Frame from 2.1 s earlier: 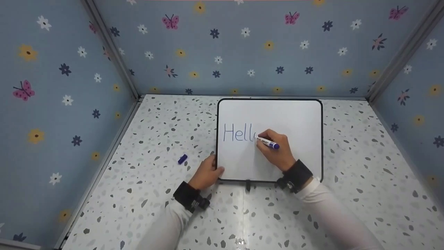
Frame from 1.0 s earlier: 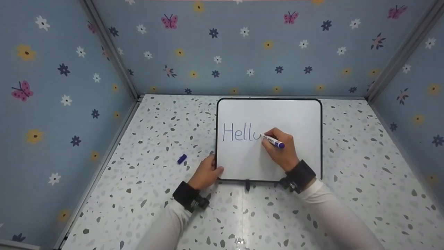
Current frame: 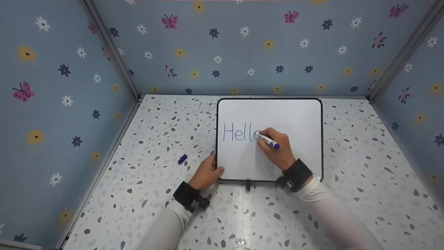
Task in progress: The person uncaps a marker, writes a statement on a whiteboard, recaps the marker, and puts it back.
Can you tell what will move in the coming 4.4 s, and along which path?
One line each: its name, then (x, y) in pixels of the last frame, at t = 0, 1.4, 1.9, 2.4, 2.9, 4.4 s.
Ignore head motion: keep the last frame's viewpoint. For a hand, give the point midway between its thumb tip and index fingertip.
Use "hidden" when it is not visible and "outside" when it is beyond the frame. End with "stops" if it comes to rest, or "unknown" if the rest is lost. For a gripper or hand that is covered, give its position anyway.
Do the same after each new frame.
white and blue marker: (269, 141) (285, 140) (284, 141) (283, 146) (285, 144) (289, 144)
right hand: (255, 134) (270, 132) (269, 132) (269, 138) (271, 137) (275, 137)

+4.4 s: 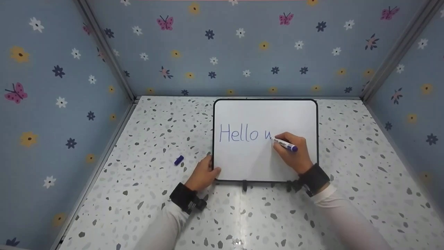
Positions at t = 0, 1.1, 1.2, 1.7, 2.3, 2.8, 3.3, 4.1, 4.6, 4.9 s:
white and blue marker: (285, 144) (292, 139) (292, 140) (290, 142) (293, 144) (296, 141) (293, 140) (298, 141) stops
right hand: (271, 138) (277, 131) (277, 131) (275, 133) (278, 139) (281, 133) (278, 131) (281, 131) stops

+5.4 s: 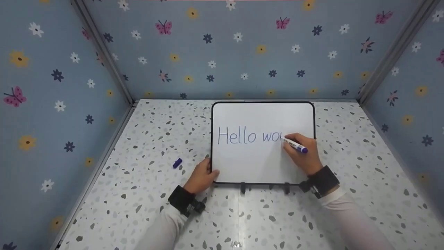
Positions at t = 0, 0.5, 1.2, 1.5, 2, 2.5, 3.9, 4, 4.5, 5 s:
white and blue marker: (295, 145) (295, 147) (298, 141) (298, 141) (300, 141) (301, 137) (300, 147) (300, 147) (302, 147) (309, 143)
right hand: (280, 137) (280, 140) (283, 133) (284, 133) (285, 133) (286, 129) (285, 140) (285, 141) (288, 141) (294, 135)

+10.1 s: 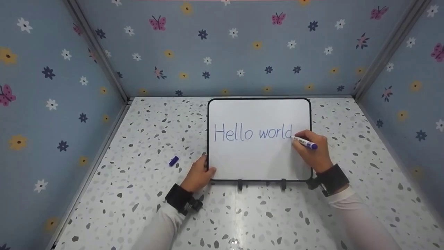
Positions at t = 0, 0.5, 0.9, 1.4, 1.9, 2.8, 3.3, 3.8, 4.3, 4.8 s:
white and blue marker: (305, 142) (305, 144) (298, 153) (295, 162) (293, 167) (312, 141) (313, 134) (311, 134) (311, 139) (313, 141)
left hand: (209, 159) (209, 160) (210, 159) (209, 160) (188, 151) (205, 158) (210, 160) stops
right hand: (290, 136) (288, 137) (282, 146) (276, 156) (274, 160) (297, 132) (298, 125) (297, 127) (296, 132) (297, 133)

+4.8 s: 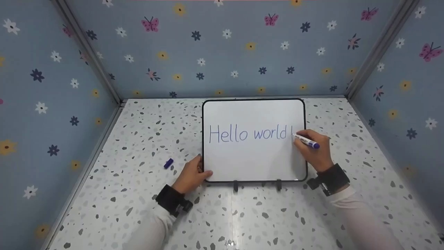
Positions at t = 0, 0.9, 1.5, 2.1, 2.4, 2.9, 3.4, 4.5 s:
white and blue marker: (307, 141) (305, 144) (305, 144) (292, 155) (287, 161) (285, 170) (282, 173) (273, 173)
blue marker cap: (169, 163) (169, 163) (169, 163) (169, 163) (171, 164) (174, 165) (204, 161) (244, 172)
left hand: (205, 163) (205, 164) (205, 163) (193, 158) (170, 160) (168, 165) (197, 163) (237, 171)
right hand: (292, 134) (291, 137) (291, 138) (275, 149) (269, 155) (266, 165) (264, 169) (263, 170)

